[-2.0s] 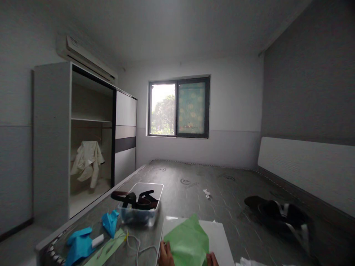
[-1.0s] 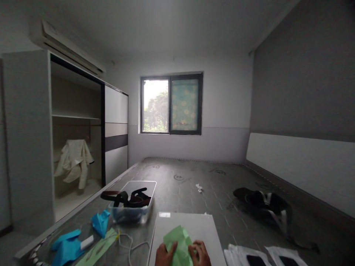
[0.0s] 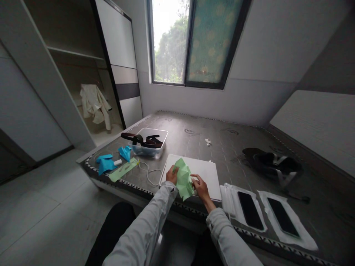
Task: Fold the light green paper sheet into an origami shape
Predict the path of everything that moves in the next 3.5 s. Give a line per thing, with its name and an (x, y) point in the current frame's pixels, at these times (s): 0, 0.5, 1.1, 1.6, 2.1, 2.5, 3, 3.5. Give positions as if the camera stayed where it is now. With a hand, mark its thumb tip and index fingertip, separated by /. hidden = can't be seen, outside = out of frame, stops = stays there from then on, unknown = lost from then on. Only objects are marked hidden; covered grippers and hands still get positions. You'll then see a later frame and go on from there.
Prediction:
light green origami paper: (184, 178) (188, 179) (195, 182) (195, 181) (198, 184) (197, 180) (193, 176) (193, 177)
left hand: (177, 167)/(179, 168) (178, 168)/(179, 169) (185, 177)/(180, 160) (185, 176)/(182, 160) (180, 198)/(188, 186) (182, 177)/(179, 182) (178, 176)/(179, 172) (179, 177)/(182, 173)
right hand: (192, 179)/(190, 177) (200, 182)/(196, 176) (214, 194)/(213, 190) (209, 196)/(205, 197) (213, 202)/(206, 193) (210, 187)/(210, 188) (201, 185)/(198, 175) (207, 187)/(207, 178)

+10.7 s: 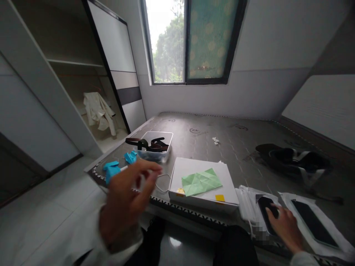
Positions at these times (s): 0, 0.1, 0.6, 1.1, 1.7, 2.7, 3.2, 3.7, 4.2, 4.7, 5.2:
light green origami paper: (201, 182) (201, 182) (199, 181) (198, 176) (196, 178) (195, 184) (194, 180) (193, 178) stops
left hand: (164, 181)/(165, 175) (176, 193)/(178, 185) (188, 188)/(189, 188) (191, 187)/(191, 181) (185, 187)/(190, 175) (189, 184)/(187, 172) (187, 183)/(189, 179) (186, 178)/(186, 177) (187, 181)/(188, 178) (189, 180)/(188, 177) (203, 187)/(204, 182)
right hand: (266, 207)/(267, 205) (249, 200)/(248, 197) (197, 195)/(196, 192) (198, 186)/(197, 184) (199, 185)/(194, 183) (205, 178)/(209, 173) (197, 188)/(196, 186) (197, 183)/(197, 185) (199, 183)/(198, 182) (200, 184)/(197, 178) (201, 178)/(200, 179)

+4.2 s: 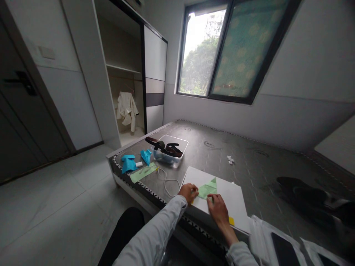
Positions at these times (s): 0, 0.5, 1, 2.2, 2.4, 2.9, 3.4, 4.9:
light green origami paper: (208, 189) (206, 190) (207, 187) (217, 184) (218, 183) (221, 186) (219, 201) (209, 210)
left hand: (197, 193)/(198, 190) (199, 192)/(198, 189) (213, 204)/(215, 198) (222, 190)/(222, 196) (223, 189)/(224, 195) (222, 191)/(226, 194) (211, 192)/(217, 188) (204, 210)/(206, 205)
right hand: (209, 198)/(207, 197) (210, 200)/(207, 193) (213, 193)/(211, 195) (221, 196)/(216, 189) (223, 195)/(219, 187) (225, 198)/(221, 188) (230, 202)/(222, 190) (215, 210)/(210, 206)

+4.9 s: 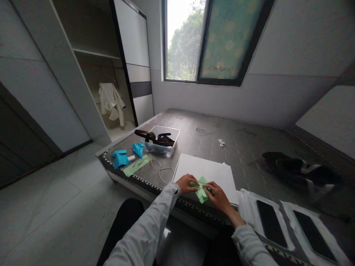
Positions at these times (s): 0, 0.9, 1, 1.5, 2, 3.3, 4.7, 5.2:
light green origami paper: (202, 190) (200, 187) (199, 186) (197, 185) (200, 181) (202, 186) (200, 181) (205, 180)
left hand: (197, 191)/(199, 186) (195, 182)/(197, 182) (195, 182)/(197, 181) (190, 184)/(198, 180) (194, 178)/(196, 179) (195, 184)/(197, 177) (197, 184)/(197, 174) (197, 184)/(203, 175)
right hand: (207, 189)/(202, 187) (199, 194)/(198, 186) (198, 198)/(197, 186) (203, 188)/(200, 189) (204, 180)/(204, 178) (213, 187)/(212, 187) (204, 184)/(203, 188) (211, 181)/(210, 177)

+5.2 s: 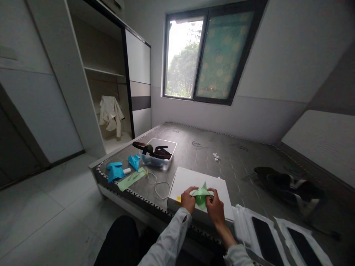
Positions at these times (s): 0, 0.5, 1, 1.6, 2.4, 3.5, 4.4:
light green origami paper: (201, 195) (202, 202) (203, 202) (200, 200) (204, 202) (200, 199) (201, 194)
left hand: (193, 199)/(199, 189) (195, 203)/(202, 201) (202, 202)/(202, 196) (197, 192)/(197, 190) (200, 193)/(200, 194) (203, 192)/(206, 191) (201, 190)/(201, 189)
right hand: (207, 195)/(206, 191) (206, 204)/(202, 196) (209, 198)/(206, 199) (206, 197)/(204, 194) (209, 196)/(204, 193) (203, 201)/(203, 192) (206, 206)/(204, 197)

